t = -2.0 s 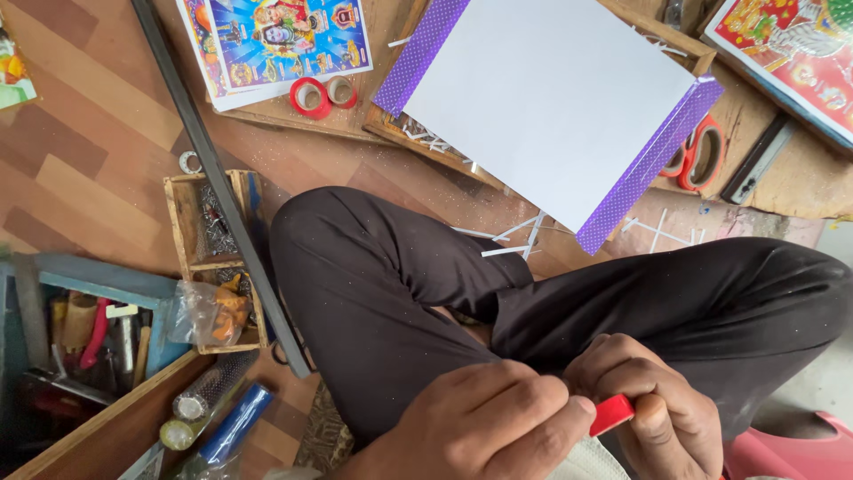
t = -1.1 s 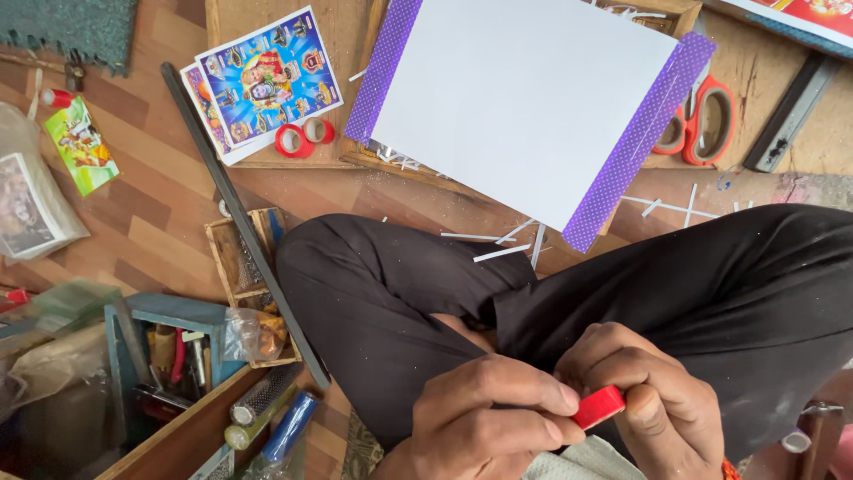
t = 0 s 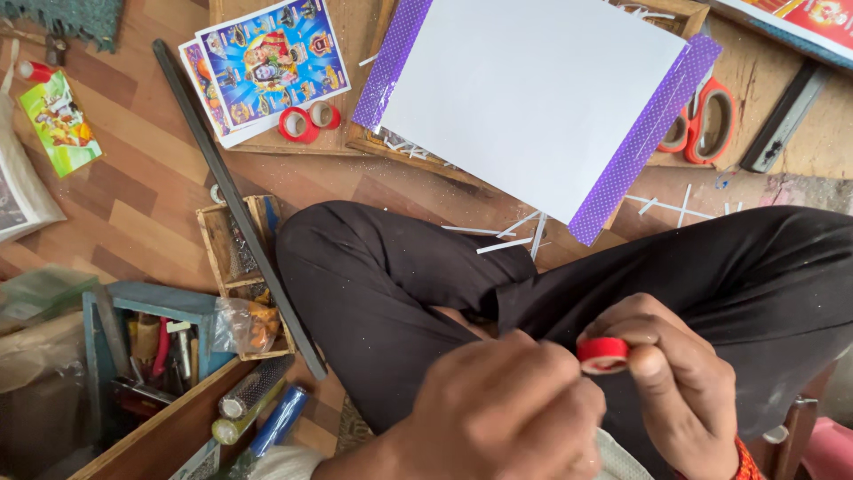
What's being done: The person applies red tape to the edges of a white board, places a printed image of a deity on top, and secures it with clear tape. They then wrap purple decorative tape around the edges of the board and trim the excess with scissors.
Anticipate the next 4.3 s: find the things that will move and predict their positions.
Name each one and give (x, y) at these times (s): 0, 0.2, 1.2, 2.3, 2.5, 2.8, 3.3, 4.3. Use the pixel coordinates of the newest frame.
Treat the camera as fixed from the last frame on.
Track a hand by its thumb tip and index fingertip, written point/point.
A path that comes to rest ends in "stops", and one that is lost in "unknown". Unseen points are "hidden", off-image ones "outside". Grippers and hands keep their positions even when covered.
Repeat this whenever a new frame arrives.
red tape roll: (602, 355) (624, 373) (612, 390) (619, 411) (612, 422) (609, 428) (614, 423) (600, 418)
left hand: (598, 397)/(583, 385) (589, 392)/(587, 359) (587, 405)/(599, 355) (584, 445)/(558, 448) (571, 463)/(542, 461) (573, 459)/(551, 465) (594, 466)/(599, 451) (571, 427)/(568, 417)
right hand: (636, 356)/(599, 355) (664, 366)/(610, 371) (657, 368)/(597, 385) (666, 406)/(600, 413) (668, 419)/(597, 420) (660, 426)/(593, 421) (668, 415)/(596, 417) (642, 397)/(586, 424)

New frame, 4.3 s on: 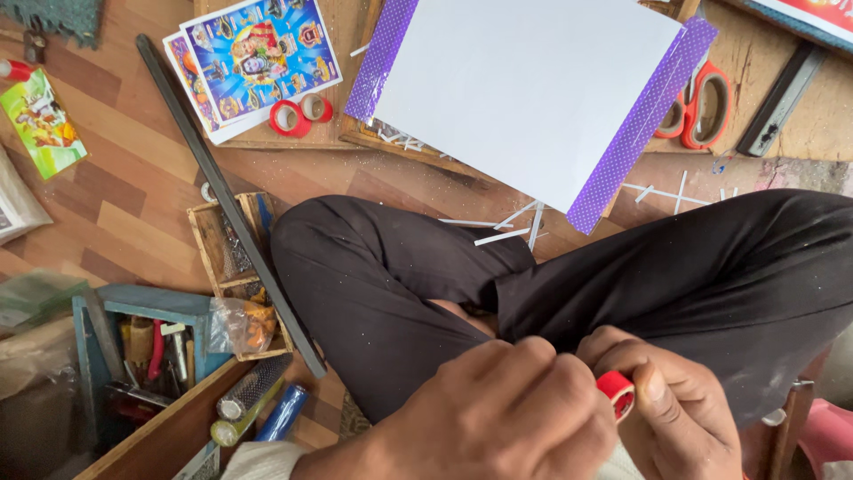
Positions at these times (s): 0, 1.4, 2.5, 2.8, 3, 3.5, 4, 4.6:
red tape roll: (614, 395) (574, 255) hidden hidden hidden hidden (621, 225) (619, 221)
left hand: (588, 404)/(587, 394) (486, 213)/(479, 219) (364, 117)/(351, 121) (369, 117)/(356, 122) (368, 116)/(355, 121) (361, 106)/(350, 111) (375, 107)/(326, 67) (582, 190)/(530, 112)
right hand: (655, 373)/(598, 402) (577, 269)/(573, 256) (613, 244)/(593, 221) (608, 244)/(606, 234) (607, 243)/(607, 233) (599, 227)/(610, 222) (604, 221)/(615, 218) (604, 225)/(619, 217)

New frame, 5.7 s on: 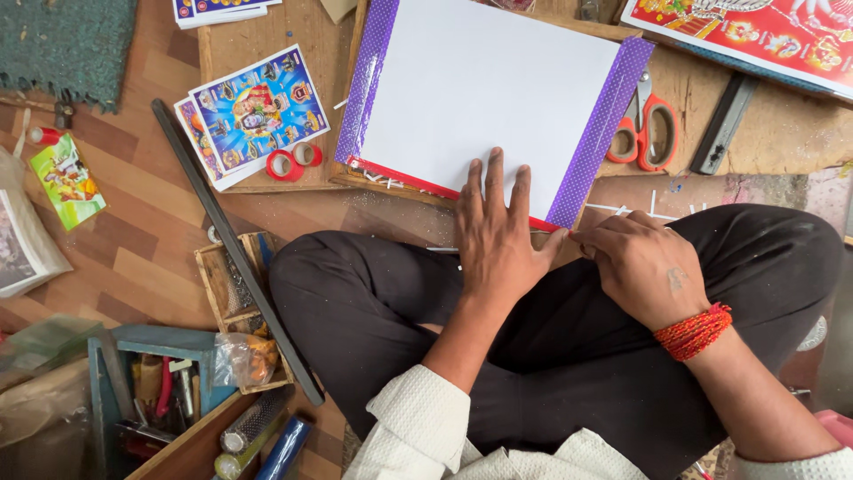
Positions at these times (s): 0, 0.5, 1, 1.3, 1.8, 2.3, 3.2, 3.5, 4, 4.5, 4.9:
red tape roll: hidden hidden (610, 218) (610, 175) (664, 87) hidden hidden hidden (656, 75) (654, 68) (654, 66)
left hand: (561, 232)/(521, 167) (562, 225)/(524, 144) (565, 225)/(526, 148) (605, 182)/(595, 172) (423, 16)/(419, 9) outside outside outside outside outside (639, 37)/outside
right hand: (594, 251)/(577, 237) (606, 254)/(573, 233) (624, 235)/(618, 208) (624, 182)/(635, 147) (665, 94)/(666, 85) (658, 72)/(654, 61) (660, 66)/(653, 50) (656, 63)/(649, 52) (642, 82)/(654, 61) (640, 72)/(645, 51) (653, 73)/(648, 43)

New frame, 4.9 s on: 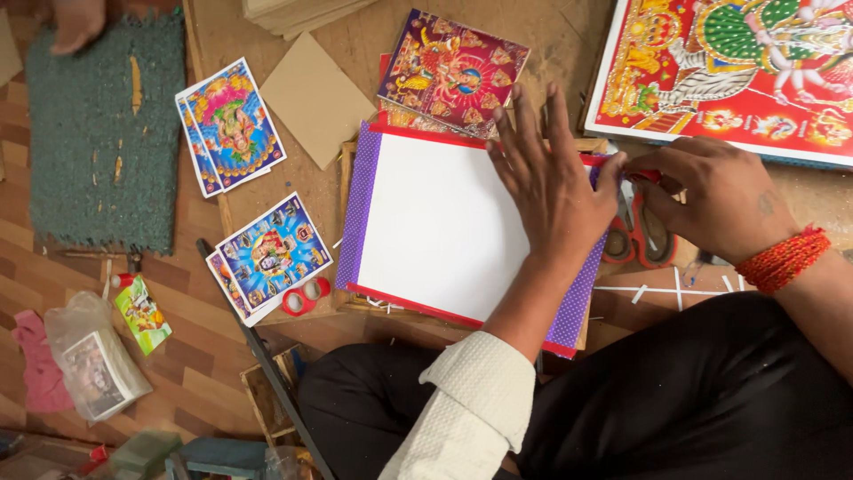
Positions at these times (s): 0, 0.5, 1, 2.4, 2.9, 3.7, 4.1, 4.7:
red tape roll: (645, 175) (643, 175) (650, 184) hidden (702, 189) stops
purple-edged deity picture board with white back: (469, 233) (469, 233) (469, 233) (487, 238) (491, 228) (446, 259) (459, 259) (467, 257)
left hand: (621, 156)/(545, 86) (613, 144)/(540, 84) (611, 148)/(539, 85) (364, 323)/(330, 299) (392, 298)/(352, 270) (288, 317)/(281, 299) (314, 285)/(302, 274) (342, 317)/(336, 305)
right hand: (642, 190)/(631, 160) (651, 178)/(636, 163) (652, 174)/(632, 157) (689, 180)/(711, 142) (686, 261)/(706, 212) (530, 391)/(520, 406) (586, 395)/(523, 384) (577, 394)/(538, 345)

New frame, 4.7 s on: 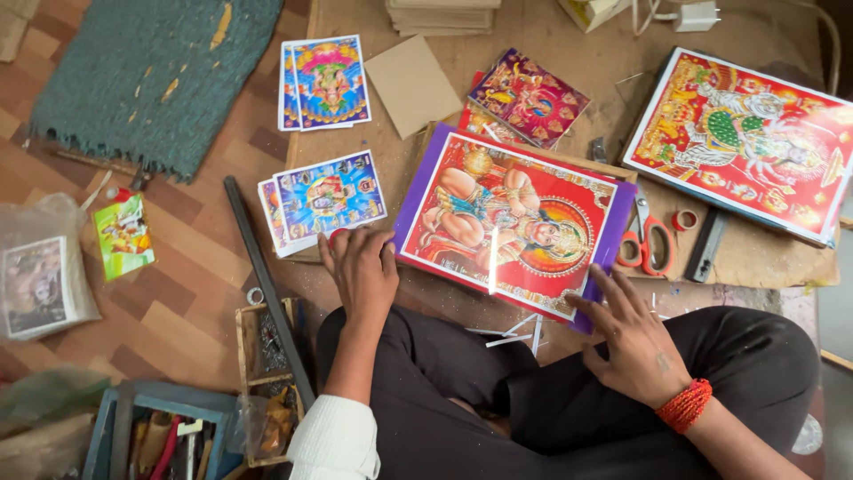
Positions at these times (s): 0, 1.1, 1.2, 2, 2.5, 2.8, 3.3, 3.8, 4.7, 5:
purple-edged deity picture board with white back: (513, 224) (515, 219) (518, 220) (502, 213) (497, 213) (500, 210) (500, 211) (504, 213) (504, 214) (509, 208)
left hand: (391, 248)/(390, 235) (422, 273)/(402, 238) (424, 272)/(405, 235) (484, 287)/(470, 246) (486, 291)/(469, 248) (486, 290)/(469, 246) (486, 291)/(469, 253) (490, 294)/(473, 250) (492, 290)/(480, 224) (431, 277)/(417, 219)
right hand: (587, 343)/(568, 294) (579, 325)/(573, 289) (584, 328)/(575, 287) (466, 106)/(472, 85) (448, 95)/(461, 101) (443, 100)/(457, 107) (469, 102)/(480, 108) (479, 120)/(482, 87) outside (611, 277)/(611, 222)

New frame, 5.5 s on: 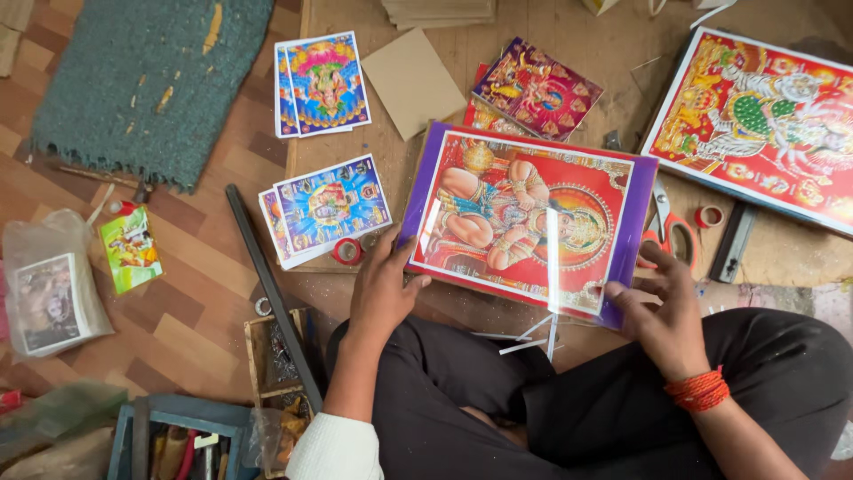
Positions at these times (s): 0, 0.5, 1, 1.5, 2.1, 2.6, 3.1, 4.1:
purple-edged deity picture board with white back: (528, 221) (504, 278) (489, 241) (517, 230) (520, 219) (516, 207) (510, 206) (507, 205)
wooden tray of paper scraps: (528, 224) (503, 280) (487, 244) (514, 233) (518, 222) (516, 209) (510, 207) (507, 205)
left hand: (426, 282)/(413, 239) (391, 302)/(389, 255) (388, 285)/(380, 242) (417, 280)/(404, 243) (422, 270)/(406, 233) (419, 264)/(403, 228) (415, 264)/(400, 229) (448, 144)/(436, 99)
right hand: (609, 294)/(642, 251) (569, 350)/(565, 344) (561, 294)/(556, 298) (584, 323)/(615, 285) (586, 323)/(588, 281) (586, 311)/(588, 270) (579, 311)/(584, 270) (583, 313)/(584, 278)

